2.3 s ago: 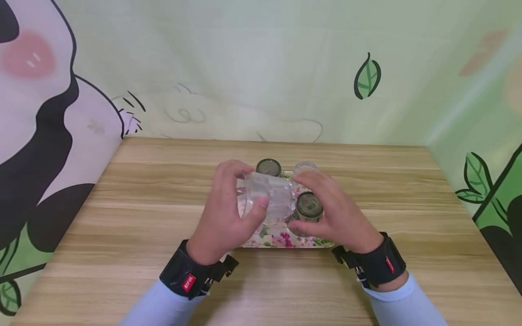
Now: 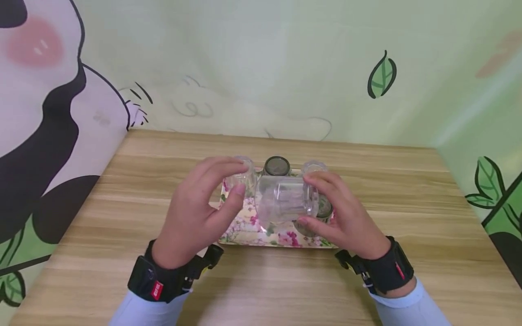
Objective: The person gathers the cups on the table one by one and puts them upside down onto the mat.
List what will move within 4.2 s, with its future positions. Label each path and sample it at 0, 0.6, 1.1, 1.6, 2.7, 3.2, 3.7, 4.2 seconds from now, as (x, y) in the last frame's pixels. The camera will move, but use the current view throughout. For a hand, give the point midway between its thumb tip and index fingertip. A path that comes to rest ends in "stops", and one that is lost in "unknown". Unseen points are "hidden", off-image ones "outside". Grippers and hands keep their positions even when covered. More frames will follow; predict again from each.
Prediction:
clear faceted glass cup: (286, 199) (268, 194) (259, 197) (244, 200) (237, 209) (236, 211) (237, 212) (241, 211)
left hand: (244, 177) (230, 168) (231, 169) (226, 168) (222, 167) (224, 167) (226, 167) (238, 167)
right hand: (296, 195) (267, 188) (251, 187) (236, 191) (231, 201) (229, 203) (229, 202) (252, 189)

